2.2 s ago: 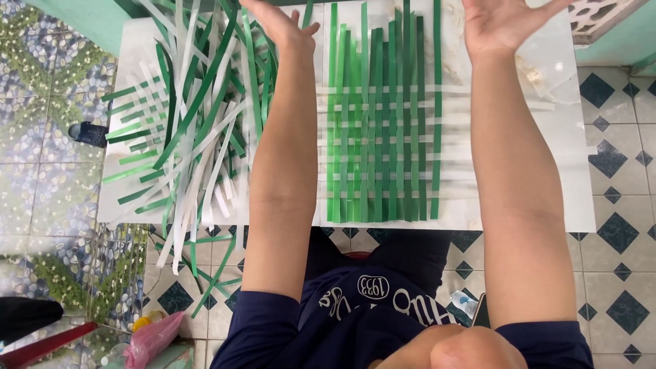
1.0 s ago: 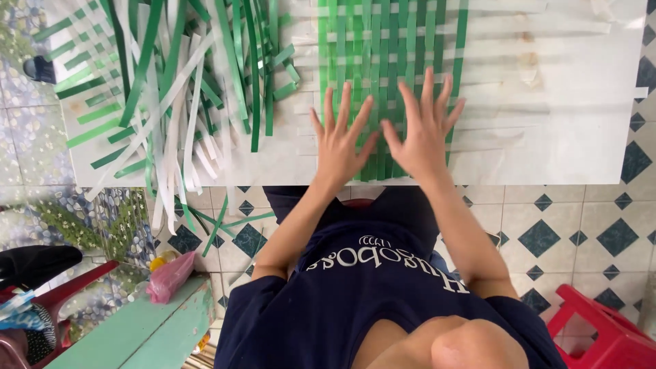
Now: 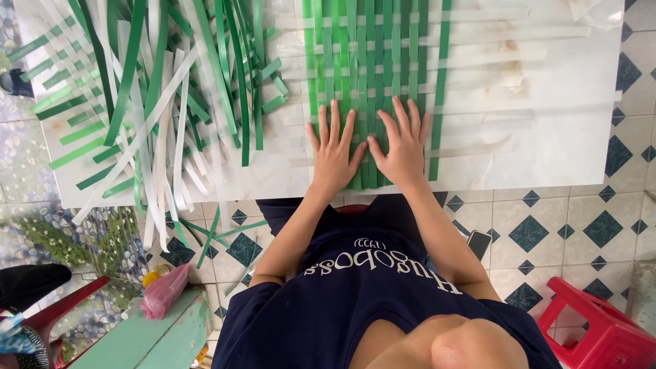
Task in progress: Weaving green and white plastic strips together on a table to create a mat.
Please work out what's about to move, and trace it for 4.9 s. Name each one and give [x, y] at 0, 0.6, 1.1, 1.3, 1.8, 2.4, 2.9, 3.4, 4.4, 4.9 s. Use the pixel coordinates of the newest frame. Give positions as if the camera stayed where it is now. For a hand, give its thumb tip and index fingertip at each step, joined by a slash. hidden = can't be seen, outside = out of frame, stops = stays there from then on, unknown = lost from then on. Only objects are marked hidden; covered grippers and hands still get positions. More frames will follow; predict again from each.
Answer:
long dark green plastic strip: [443, 62] [443, 62] [443, 62] [443, 62] [432, 73] [430, 91] stops
left hand: [365, 144]/[353, 110] [365, 142]/[353, 109] [327, 123]/[311, 98] [318, 112]/[301, 90] [324, 114]/[309, 88] [316, 119]/[305, 94] [377, 161]/[362, 127] [377, 157]/[361, 122] [311, 160]/[328, 127] [312, 157]/[328, 134]
right hand: [369, 136]/[379, 112] [370, 134]/[384, 109] [438, 111]/[454, 98] [446, 100]/[457, 88] [444, 93]/[436, 85] [452, 96]/[448, 88] [441, 136]/[440, 132] [430, 133]/[432, 118] [435, 155]/[434, 119] [436, 159]/[436, 119]

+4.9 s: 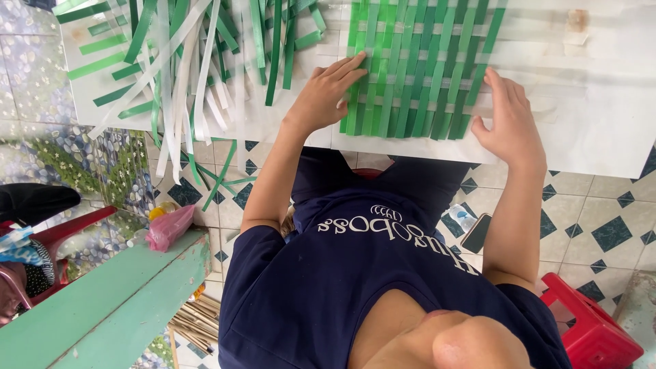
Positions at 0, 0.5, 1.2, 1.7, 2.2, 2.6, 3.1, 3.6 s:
long dark green plastic strip: [491, 39] [491, 39] [499, 8] [495, 14] [498, 9] [490, 10] [490, 9] [481, 21]
left hand: [341, 99]/[364, 74] [346, 99]/[369, 70] [372, 90]/[370, 64] [374, 90]/[370, 63] [372, 93]/[370, 64] [371, 95]/[369, 65] [368, 90]/[368, 67] [355, 85]/[358, 86]
right hand: [478, 116]/[488, 70] [469, 84]/[486, 56] [469, 84]/[492, 58] [472, 84]/[496, 56] [496, 25]/outside [487, 20]/[519, 0] [492, 24]/[509, 11] [464, 68]/[492, 39]

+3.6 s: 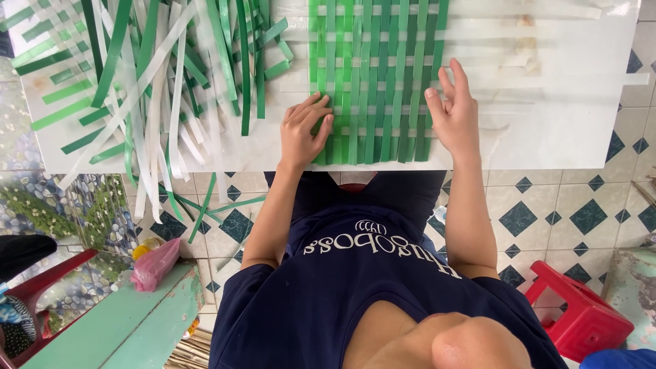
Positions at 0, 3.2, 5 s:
long dark green plastic strip: [439, 47] [441, 105] [445, 57]
left hand: [328, 114]/[331, 114] [368, 1]/outside unknown
right hand: [429, 91]/[450, 62] outside [478, 36]/[469, 36]

